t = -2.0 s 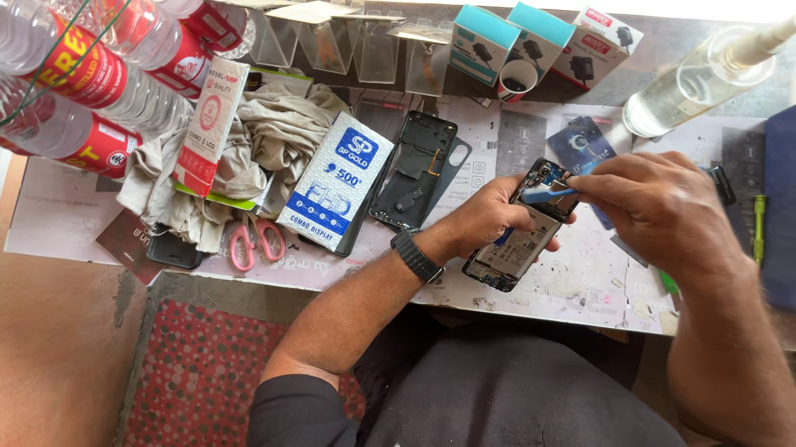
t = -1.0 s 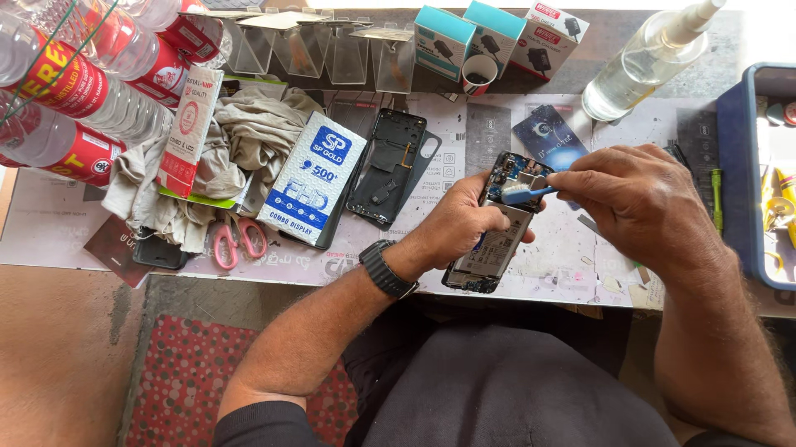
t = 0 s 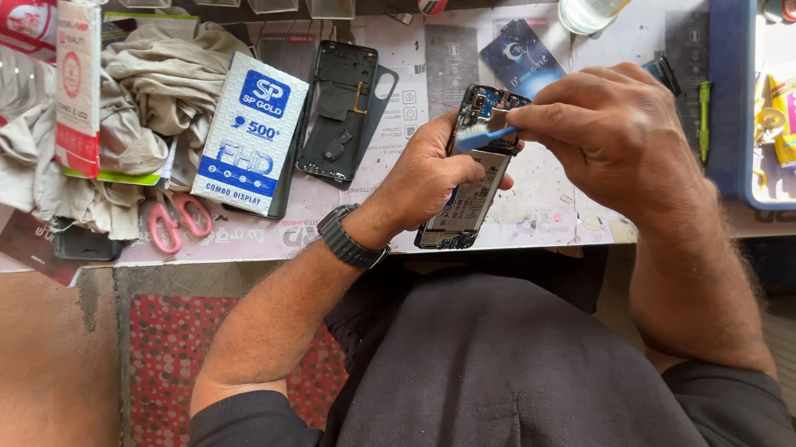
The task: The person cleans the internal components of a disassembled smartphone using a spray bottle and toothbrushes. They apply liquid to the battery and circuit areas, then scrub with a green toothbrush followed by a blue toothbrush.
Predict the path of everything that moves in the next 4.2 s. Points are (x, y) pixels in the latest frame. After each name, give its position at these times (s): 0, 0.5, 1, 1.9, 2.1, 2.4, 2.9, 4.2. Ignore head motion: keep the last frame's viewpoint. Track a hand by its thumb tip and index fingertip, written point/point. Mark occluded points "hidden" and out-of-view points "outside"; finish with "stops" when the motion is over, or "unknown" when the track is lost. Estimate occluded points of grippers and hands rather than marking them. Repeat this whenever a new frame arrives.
blue toothbrush: (509, 130) (535, 135) (553, 134) (542, 137) (540, 137) (540, 133) (522, 137) (560, 124)
left hand: (474, 171)/(505, 125) (475, 174)/(505, 128) (470, 170)/(496, 130) (469, 174)/(496, 134) (468, 175)/(495, 134) (468, 176)/(498, 134) (472, 179)/(504, 136) (464, 184)/(508, 139)
right hand: (535, 128)/(528, 120) (539, 134)/(536, 124) (565, 137)/(562, 125) (577, 122)/(554, 122) (577, 119)/(553, 122) (568, 115)/(550, 118) (538, 128)/(523, 124) (573, 128)/(571, 122)

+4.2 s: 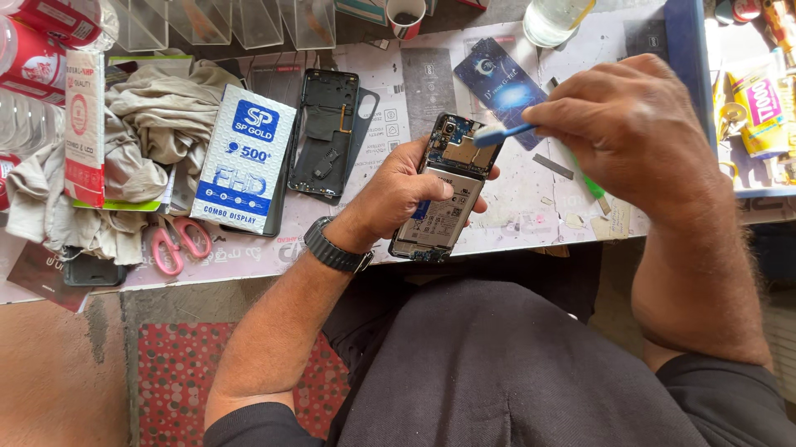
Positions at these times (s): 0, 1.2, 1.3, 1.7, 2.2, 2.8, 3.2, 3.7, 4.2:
blue toothbrush: (524, 127) (533, 137) (532, 141) (517, 133) (506, 125) (489, 150) (494, 158) (475, 167) (492, 160)
left hand: (440, 192)/(479, 146) (438, 192)/(473, 147) (439, 195)/(474, 149) (449, 203)/(486, 162) (450, 206)/(488, 166) (447, 206)/(486, 165) (445, 204)/(484, 162) (443, 199)/(477, 155) (440, 199)/(478, 154)
right hand: (536, 129)/(533, 124) (542, 138)/(538, 130) (544, 142)/(539, 133) (530, 132)/(527, 124) (522, 122)/(518, 118) (503, 149)/(495, 141) (509, 158)/(501, 152) (495, 165)/(483, 153) (511, 161)/(500, 151)

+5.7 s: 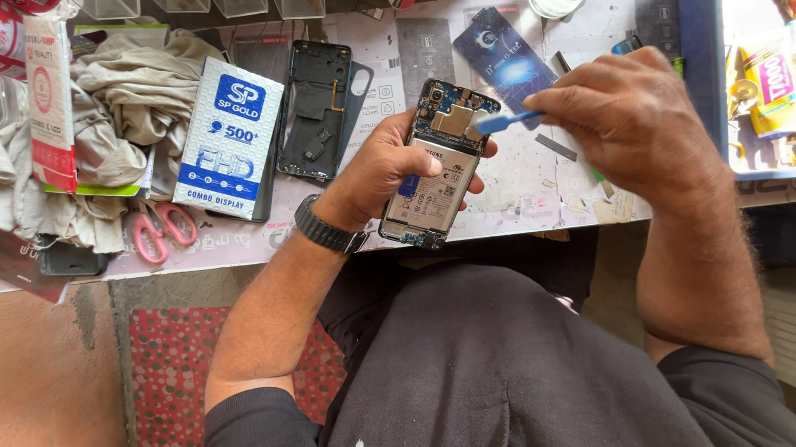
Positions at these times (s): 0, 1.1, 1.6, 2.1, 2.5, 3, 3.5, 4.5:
disassembled smartphone with exposed battery: (439, 165) (441, 174) (445, 180) (423, 135) (425, 108) (429, 105) (409, 96) (405, 96)
blue toothbrush: (527, 115) (533, 110) (488, 103) (529, 142) (490, 162) (497, 133) (487, 175) (482, 186)
left hand: (436, 169)/(472, 117) (432, 181)/(478, 132) (436, 187)/(486, 139) (410, 121)/(450, 87) (405, 90)/(454, 54) (419, 109)/(462, 62) (413, 107)/(424, 48) (410, 110)/(424, 46)
right hand: (537, 124)/(527, 115) (543, 116)/(536, 101) (511, 111)/(502, 92) (525, 157)/(526, 136) (493, 166)/(491, 160) (508, 135)/(505, 135) (487, 189)/(493, 175) (486, 194)/(493, 179)

